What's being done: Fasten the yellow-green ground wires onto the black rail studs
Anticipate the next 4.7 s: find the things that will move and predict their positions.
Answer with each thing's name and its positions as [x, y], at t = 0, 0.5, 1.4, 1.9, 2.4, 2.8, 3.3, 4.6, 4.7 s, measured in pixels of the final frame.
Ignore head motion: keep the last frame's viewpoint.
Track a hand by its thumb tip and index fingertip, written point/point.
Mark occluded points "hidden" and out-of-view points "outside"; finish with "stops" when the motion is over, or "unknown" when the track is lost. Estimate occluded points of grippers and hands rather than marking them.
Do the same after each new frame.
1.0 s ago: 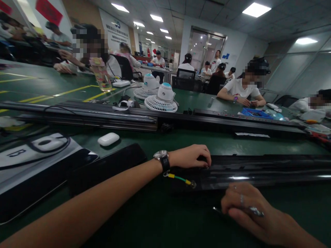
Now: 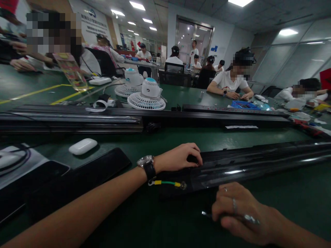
silver open-end wrench: [235, 217] [236, 217] [241, 207] [236, 209] [203, 177] [197, 182] [199, 184] [195, 184] [198, 186]
left hand: [200, 167]/[203, 167] [199, 165]/[203, 167] [201, 167]/[207, 153] [203, 170]/[206, 158] [201, 169]/[206, 160] [202, 168]/[207, 160] [203, 168]/[207, 161] [200, 168]/[206, 158] [199, 167]/[205, 158]
right hand: [226, 227]/[218, 226] [227, 230]/[217, 226] [230, 209]/[227, 217] [211, 221]/[217, 220] [183, 193]/[194, 186] [178, 196]/[192, 190] [180, 194]/[193, 193] [178, 193]/[191, 195] [180, 195]/[189, 195]

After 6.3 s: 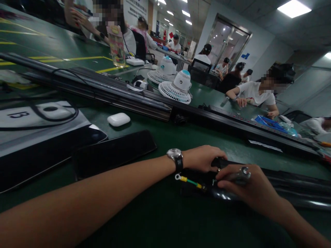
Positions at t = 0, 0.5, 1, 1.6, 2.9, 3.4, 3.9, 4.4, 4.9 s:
silver open-end wrench: [234, 178] [233, 182] [229, 186] [230, 188] [235, 195] [232, 187] [240, 189] [232, 187] [235, 187]
right hand: [218, 182]/[216, 183] [217, 185]/[217, 186] [212, 187]/[213, 189] [215, 188]/[214, 191] [221, 196]/[213, 199] [218, 191]/[214, 190] [226, 193]/[219, 194] [217, 189]/[215, 191] [220, 190]/[217, 190]

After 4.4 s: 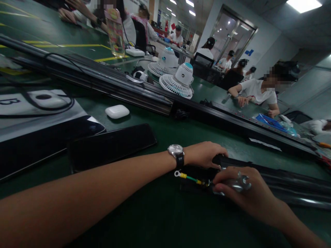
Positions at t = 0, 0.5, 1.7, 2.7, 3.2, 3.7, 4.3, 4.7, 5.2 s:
yellow-green ground wire: [190, 178] [190, 178] [190, 178] [190, 186] stops

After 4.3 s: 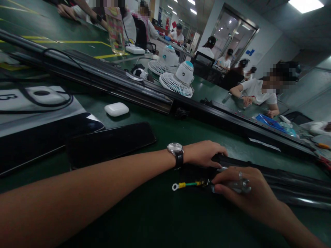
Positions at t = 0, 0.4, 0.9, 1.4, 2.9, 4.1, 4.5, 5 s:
silver open-end wrench: [232, 185] [232, 188] [236, 183] [232, 186] [232, 187] [235, 176] [237, 175] [236, 182]
right hand: [216, 187]/[213, 187] [217, 188]/[212, 189] [220, 186]/[217, 185] [216, 190]/[214, 187] [217, 188]/[214, 187] [219, 179]/[217, 183] [220, 178]/[219, 182] [218, 184]/[218, 187]

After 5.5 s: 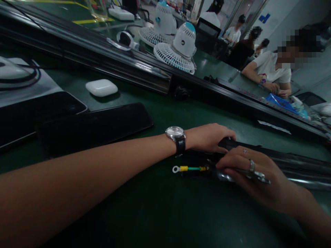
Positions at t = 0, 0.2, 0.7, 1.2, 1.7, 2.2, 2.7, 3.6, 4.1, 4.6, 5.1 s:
silver open-end wrench: [243, 173] [252, 167] [248, 173] [251, 168] [247, 174] [251, 169] [249, 175] [255, 171] [251, 181] [251, 180] [258, 169]
right hand: [227, 173]/[221, 173] [232, 171]/[226, 169] [231, 177]/[222, 175] [232, 174]/[228, 169] [227, 176]/[224, 172] [232, 176]/[228, 169] [232, 176]/[225, 173] [235, 176]/[231, 171] [231, 182]/[226, 179] [236, 185]/[226, 180] [240, 177]/[233, 171]

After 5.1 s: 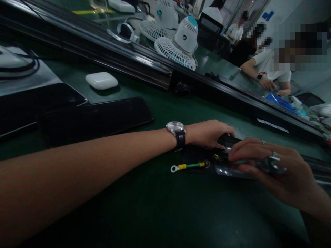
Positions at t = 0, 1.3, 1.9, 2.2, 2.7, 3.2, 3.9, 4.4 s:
silver open-end wrench: [254, 164] [247, 161] [229, 159] [224, 151] [232, 154] [229, 157] [237, 154] [233, 151]
yellow-green ground wire: [190, 166] [184, 165] [184, 165] [184, 165] [186, 165] stops
left hand: [226, 149]/[236, 142] [215, 150]/[217, 145] [215, 150]/[220, 145] [215, 149]/[216, 147] [217, 148]/[218, 146] [216, 148]/[219, 147] [219, 149]/[222, 147] [220, 149]/[220, 148]
right hand: [237, 171]/[230, 166] [237, 164]/[229, 167] [226, 164]/[218, 166] [224, 157]/[216, 161] [223, 158]/[218, 160] [222, 160]/[215, 160] [232, 161]/[222, 160] [226, 156]/[221, 155]

